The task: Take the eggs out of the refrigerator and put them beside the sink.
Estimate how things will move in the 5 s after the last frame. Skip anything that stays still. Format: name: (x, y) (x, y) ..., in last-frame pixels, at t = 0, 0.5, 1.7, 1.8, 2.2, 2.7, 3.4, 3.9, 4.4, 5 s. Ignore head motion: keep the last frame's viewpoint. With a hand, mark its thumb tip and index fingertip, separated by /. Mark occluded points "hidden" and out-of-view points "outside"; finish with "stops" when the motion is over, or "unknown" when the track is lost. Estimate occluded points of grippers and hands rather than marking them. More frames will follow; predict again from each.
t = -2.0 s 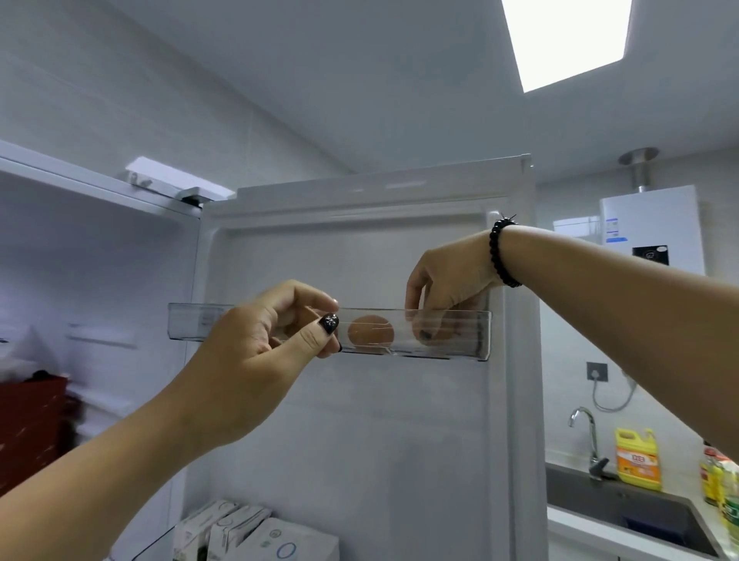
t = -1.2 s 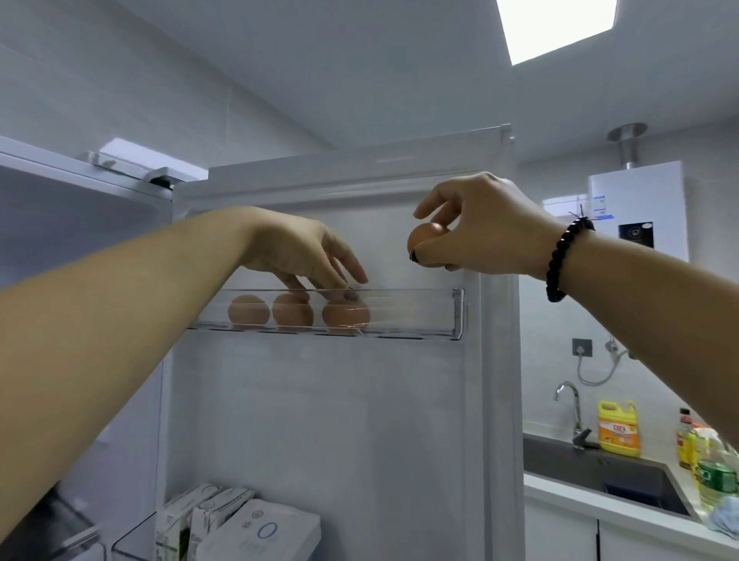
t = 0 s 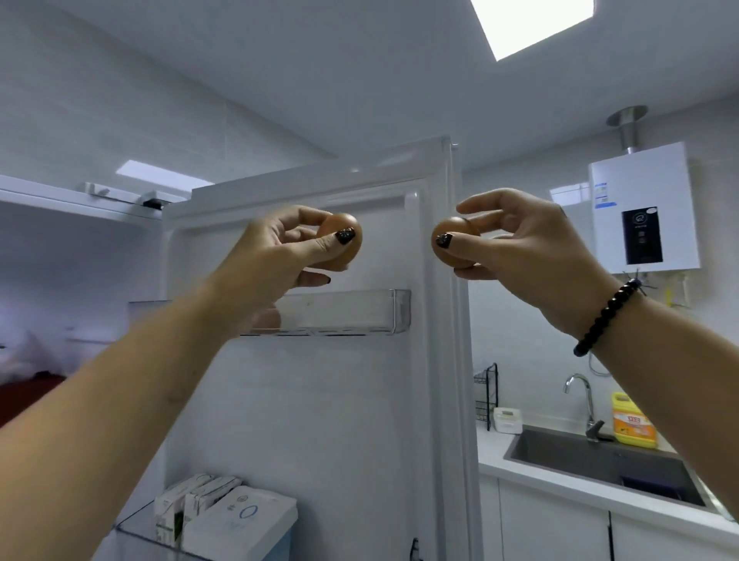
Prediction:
brown egg: (455, 241) (577, 356) (671, 442) (668, 433) (632, 408) (531, 383) (472, 375) (446, 368) (427, 376) (429, 378)
brown egg: (338, 239) (536, 393) (625, 442) (629, 431) (595, 402) (503, 382) (452, 373) (427, 368) (408, 373) (414, 376)
left hand: (343, 238)/(345, 227) (508, 384)/(484, 354) (626, 442)/(604, 435) (626, 428)/(604, 424) (591, 402)/(574, 404) (500, 386)/(494, 384) (451, 375)/(447, 376) (427, 371)/(424, 372) (410, 375)/(408, 377) (417, 378)/(417, 380)
right hand: (442, 237)/(454, 211) (574, 361)/(577, 320) (667, 443)/(669, 422) (663, 434)/(666, 414) (628, 408)/(627, 391) (531, 381)/(529, 373) (472, 374)/(470, 370) (445, 371)/(445, 365) (424, 379)/(427, 375) (426, 381)/(428, 376)

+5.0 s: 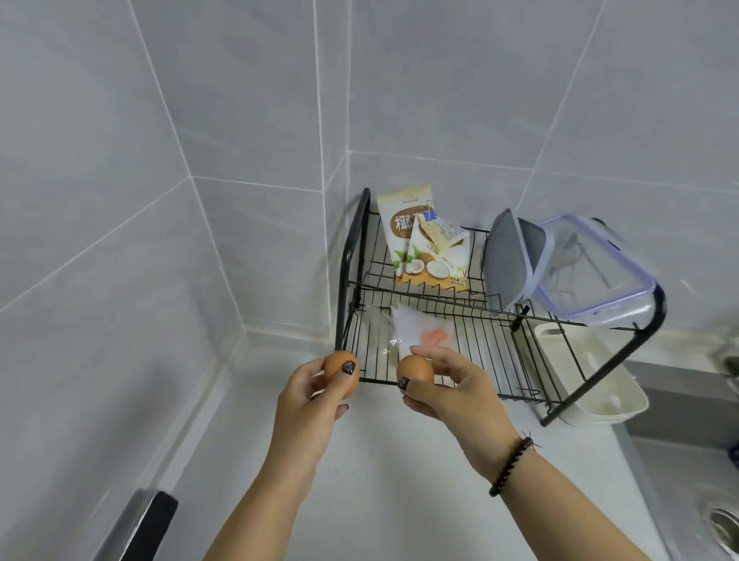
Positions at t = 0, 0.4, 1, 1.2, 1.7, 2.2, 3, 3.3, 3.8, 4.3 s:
brown egg: (415, 372) (469, 390) hidden hidden hidden hidden outside (380, 525) (364, 402) (366, 412)
brown egg: (341, 372) (384, 393) hidden hidden hidden hidden hidden outside (301, 401) (316, 406)
left hand: (348, 367)/(341, 357) (397, 389)/(385, 377) unknown
right hand: (403, 390)/(408, 355) (459, 412)/(455, 368) unknown

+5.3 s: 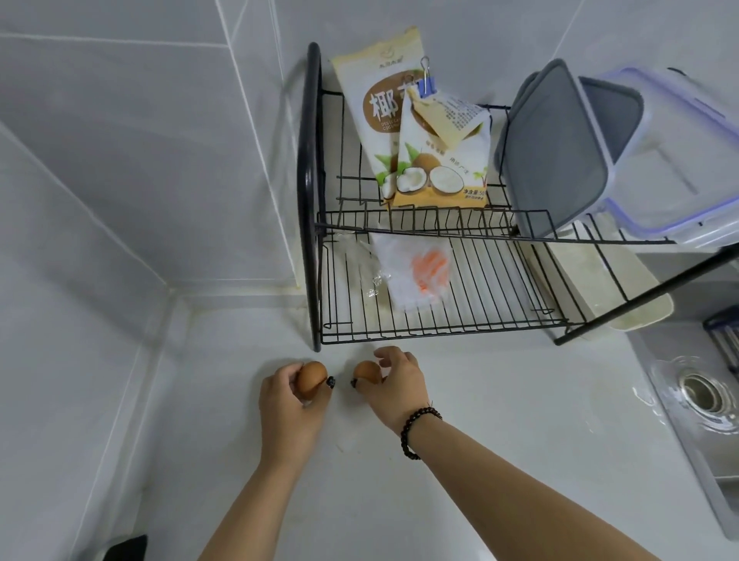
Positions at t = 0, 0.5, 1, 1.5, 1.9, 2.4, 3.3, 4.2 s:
brown egg: (311, 378) (321, 382) (325, 390) (325, 390) (325, 390) hidden hidden hidden
left hand: (330, 384)/(310, 366) (333, 380)/(311, 363) (385, 437)/(366, 414) (528, 481)/(507, 450) outside outside outside unknown
right hand: (359, 375)/(375, 349) (417, 387)/(421, 359) (523, 429)/(520, 402) (716, 512)/(707, 480) outside outside outside unknown

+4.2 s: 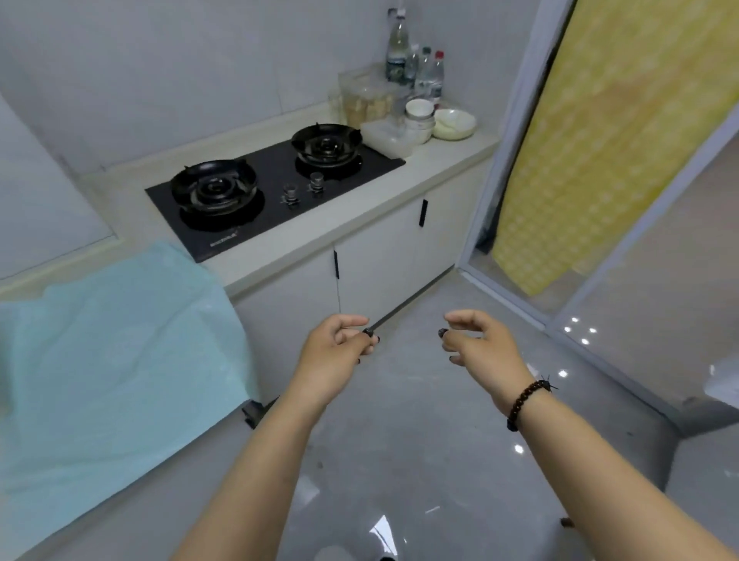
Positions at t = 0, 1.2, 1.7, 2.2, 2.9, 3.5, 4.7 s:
left hand: (364, 336)/(369, 323) (578, 198)/(584, 195) (698, 195)/(706, 194) outside outside outside unknown
right hand: (444, 329)/(445, 317) (636, 223)/(643, 215) outside outside outside outside unknown

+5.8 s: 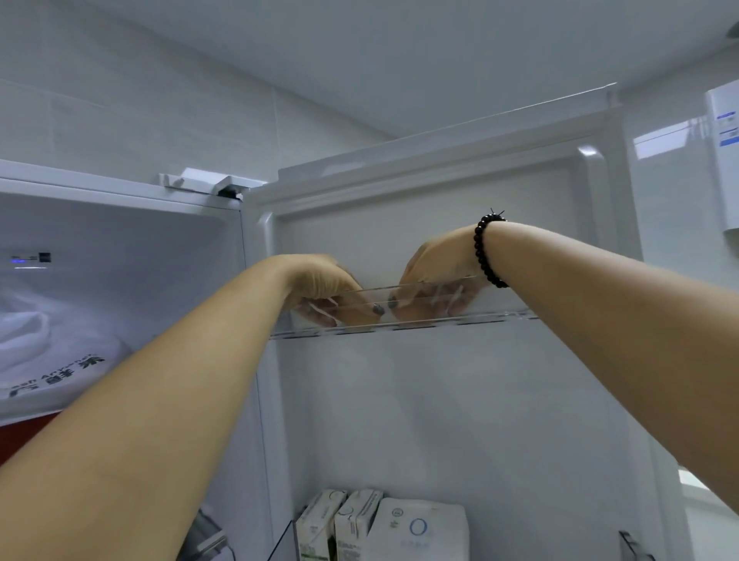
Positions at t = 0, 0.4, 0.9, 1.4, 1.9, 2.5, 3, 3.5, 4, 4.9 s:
brown egg: (416, 308) (412, 283) (453, 202) (589, 209) outside outside outside outside (678, 340) (593, 350)
brown egg: (356, 312) (356, 271) (396, 227) (462, 253) (615, 329) outside outside outside (627, 345) (551, 361)
left hand: (381, 314)/(370, 310) (380, 274)/(361, 260) (400, 205)/(382, 211) (469, 219)/(437, 233) (619, 294)/(574, 306) outside outside outside (625, 337)/(628, 341) (551, 358)/(551, 360)
right hand: (390, 308)/(401, 309) (391, 282)/(395, 285) (439, 204)/(432, 177) (584, 220)/(569, 167) outside outside outside outside (672, 342)/(668, 331) (589, 351)/(587, 345)

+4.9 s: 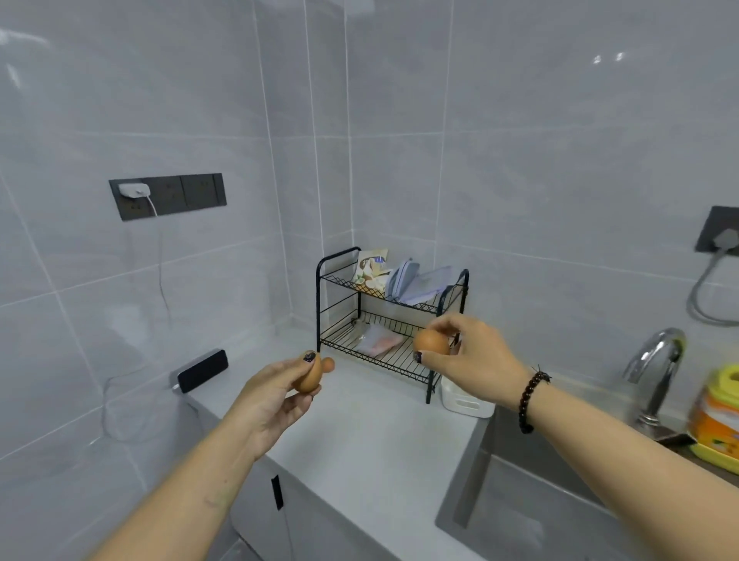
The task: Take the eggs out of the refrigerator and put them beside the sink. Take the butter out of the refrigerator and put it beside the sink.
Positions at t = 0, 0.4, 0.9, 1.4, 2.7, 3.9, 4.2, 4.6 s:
brown egg: (431, 346) (380, 340) (359, 359) (358, 367) (369, 357) hidden hidden hidden
brown egg: (307, 374) (316, 342) (337, 354) (345, 361) (354, 349) hidden hidden hidden
left hand: (315, 358)/(318, 363) (323, 335)/(322, 340) (344, 354)/(336, 362) (353, 364)/(346, 368) (334, 368)/(337, 371) unknown
right hand: (418, 354)/(421, 331) (370, 341)/(376, 338) (357, 358)/(359, 362) (361, 364)/(357, 368) (375, 371)/(377, 369) unknown

